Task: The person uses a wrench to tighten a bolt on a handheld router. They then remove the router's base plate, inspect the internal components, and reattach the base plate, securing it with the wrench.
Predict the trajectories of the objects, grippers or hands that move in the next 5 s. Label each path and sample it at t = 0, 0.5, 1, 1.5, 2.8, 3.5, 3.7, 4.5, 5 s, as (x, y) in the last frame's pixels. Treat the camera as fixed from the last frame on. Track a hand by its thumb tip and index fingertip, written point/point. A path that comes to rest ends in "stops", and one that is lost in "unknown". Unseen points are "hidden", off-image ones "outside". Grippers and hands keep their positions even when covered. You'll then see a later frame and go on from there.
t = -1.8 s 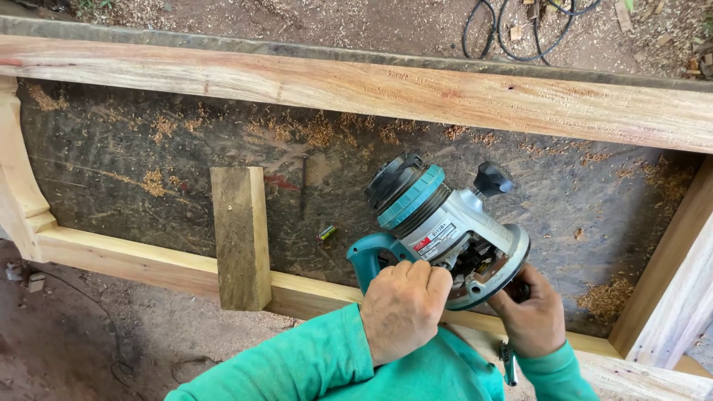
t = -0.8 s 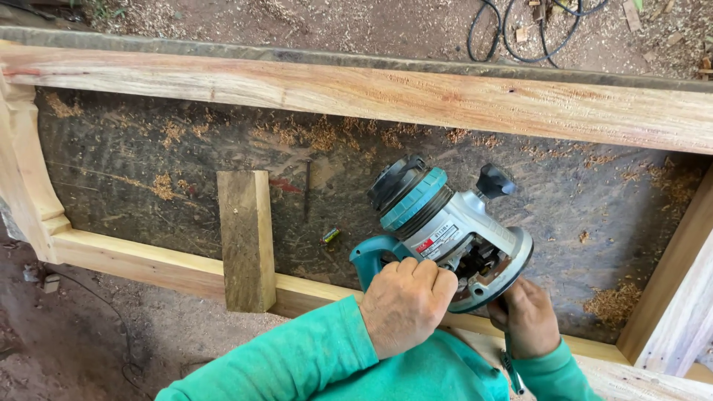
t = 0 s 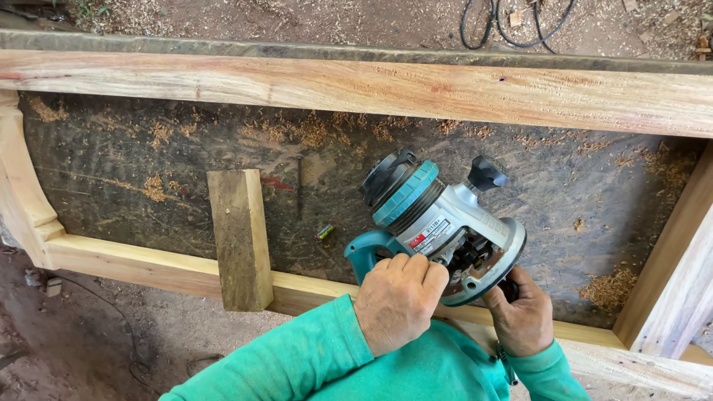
adjustable wrench: (505, 359) (504, 358) (497, 361) (493, 361) hidden (508, 355) (511, 357) (509, 348) (512, 342)
right hand: (483, 285)/(488, 267) (481, 288)/(504, 257) (482, 272)/(493, 265) (471, 277)/(493, 271) (481, 281)/(479, 266) (491, 279)/(481, 268) (493, 276)/(479, 270) (495, 270)/(484, 272) (500, 268)/(489, 268)

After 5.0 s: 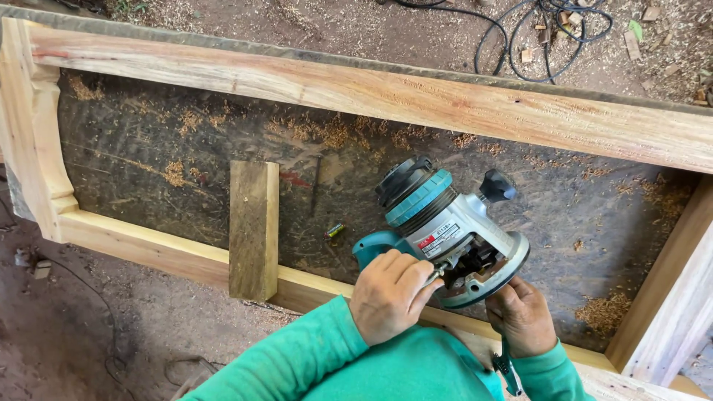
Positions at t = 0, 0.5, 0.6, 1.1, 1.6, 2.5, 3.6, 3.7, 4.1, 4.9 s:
teal and silver router: (448, 232) (447, 233) (446, 231) (437, 242) (442, 231) (443, 236) (446, 231) stops
left hand: (439, 281)/(431, 271) (431, 281)/(430, 283) (437, 274)/(424, 285) (433, 277)/(434, 277) (429, 274)/(437, 275) (436, 282)/(428, 293) (434, 276)/(435, 285) (437, 278)/(436, 284) (431, 284)/(426, 281) (435, 279)/(431, 269)
right hand: (497, 283)/(486, 282) (506, 281)/(499, 294) (505, 280)/(498, 290) (546, 276)/(556, 258) (533, 259)/(547, 242) (478, 284)/(498, 260) (487, 277)/(501, 256) (485, 277)/(499, 253) (487, 275)/(501, 254) (499, 283)/(503, 254)

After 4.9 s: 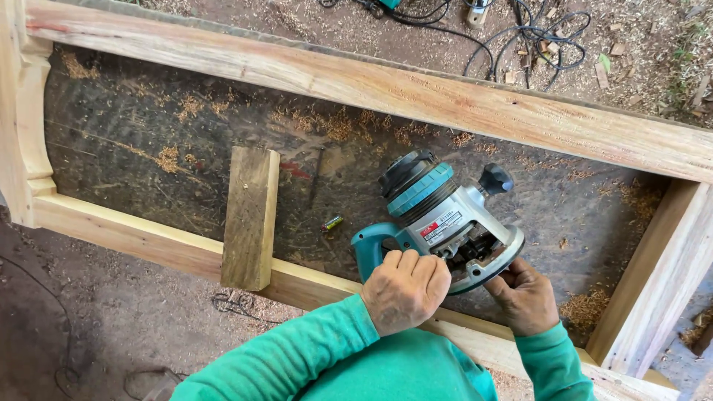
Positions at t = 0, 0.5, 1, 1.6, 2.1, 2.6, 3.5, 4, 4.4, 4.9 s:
adjustable wrench: hidden hidden hidden hidden (578, 383) (420, 320) (430, 291) (424, 283) (428, 280) (411, 266)
left hand: (440, 268)/(438, 258) (444, 269)/(441, 261) (431, 273)/(432, 276) (440, 274)/(439, 271) (440, 363)/(432, 322) (405, 348)/(405, 346) (413, 316)/(408, 314) (406, 307)/(404, 319) (416, 300)/(411, 307) (421, 279)/(404, 287)
right hand: (487, 280)/(490, 255) (487, 285)/(493, 261) (492, 284)/(496, 258) (499, 278)/(499, 266) (634, 332)/(599, 308) (460, 300)/(444, 273) (451, 268)/(443, 274) (447, 264)/(444, 273) (451, 265)/(442, 272) (515, 288)/(537, 270)

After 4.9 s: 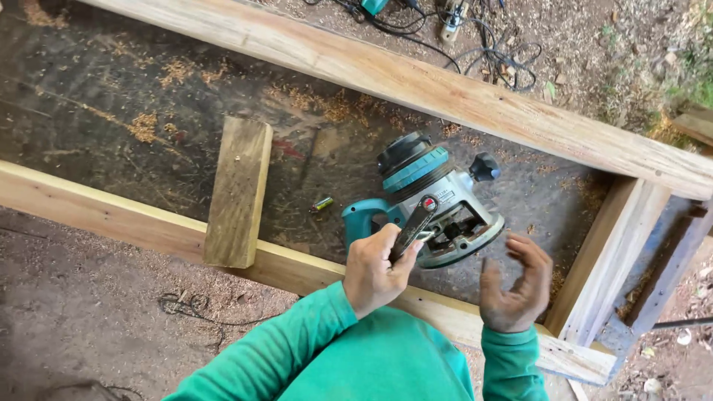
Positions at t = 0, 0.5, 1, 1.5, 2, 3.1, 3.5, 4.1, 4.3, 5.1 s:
adjustable wrench: (409, 232) (413, 232) (417, 234) (417, 236) (416, 238) (412, 232) (421, 250) (426, 247) stops
left hand: (416, 245)/(402, 250) (424, 243)/(410, 248) (424, 242)/(414, 243) (426, 243)/(416, 243) (426, 242)/(418, 242) (429, 239)/(416, 247) (424, 250)/(423, 246) stops
right hand: (491, 260)/(512, 244) (467, 260)/(479, 243) (467, 261)/(477, 246) (471, 258)/(475, 246) (467, 275)/(475, 257) (472, 259)/(473, 247) (473, 266)/(472, 252) (459, 262)/(473, 249) (469, 269)/(476, 247) (470, 270)/(473, 250)

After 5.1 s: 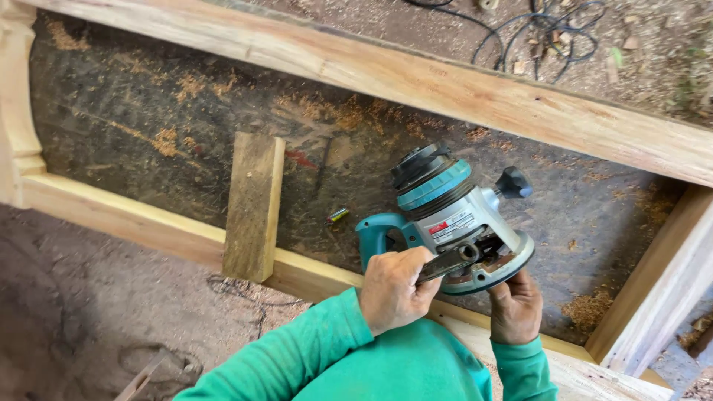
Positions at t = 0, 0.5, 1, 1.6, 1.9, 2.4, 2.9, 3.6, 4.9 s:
teal and silver router: (452, 218) (463, 219) (447, 222) (416, 301) (439, 313) (447, 323) (432, 253) (410, 269) (434, 234)
adjustable wrench: (440, 265) (449, 265) (320, 165) (292, 181) stops
bent metal rod: (395, 368) (395, 368) (395, 368) (395, 368) (395, 368) (395, 368) (395, 368) (395, 368) (382, 322)
left hand: (434, 274)/(432, 268) (452, 291)/(429, 273) (336, 200)/(316, 179) (344, 318)/(339, 290) (340, 323)/(341, 308) (370, 346)/(359, 332) (368, 288)/(359, 281) (365, 327)/(340, 298) (379, 295)/(385, 294)
right hand: (491, 282)/(496, 259) (500, 286)/(508, 261) (492, 182)/(520, 203) (511, 266)/(522, 254) (530, 257)/(536, 242) (518, 245)/(533, 239) (474, 197)/(492, 177) (513, 206)/(542, 165) (484, 277)/(491, 264)

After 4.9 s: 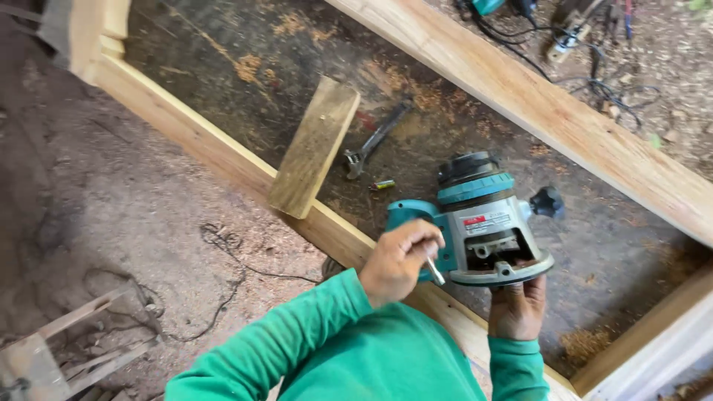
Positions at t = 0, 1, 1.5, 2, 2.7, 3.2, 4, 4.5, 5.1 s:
teal and silver router: (481, 221) (474, 217) (458, 208) (460, 206) (468, 224) (456, 224) (459, 233) stops
bent metal rod: (432, 267) (411, 267) (399, 235) (408, 234) (472, 257) hidden hidden hidden hidden
left hand: (430, 248)/(439, 247) (421, 263)/(430, 262) (425, 243)/(424, 247) (437, 252)/(435, 252) (454, 260)/(448, 264) (455, 260)/(441, 261) (449, 270)/(450, 267) (452, 267)/(451, 264) (461, 266)/(458, 261)
right hand: (511, 274)/(520, 265) (508, 271)/(515, 251) (499, 254)/(498, 249) (500, 256)/(503, 245) (489, 281)/(494, 271) (466, 288)/(482, 277) (469, 296)/(475, 285) (467, 292)/(479, 281) (472, 295)/(461, 286)

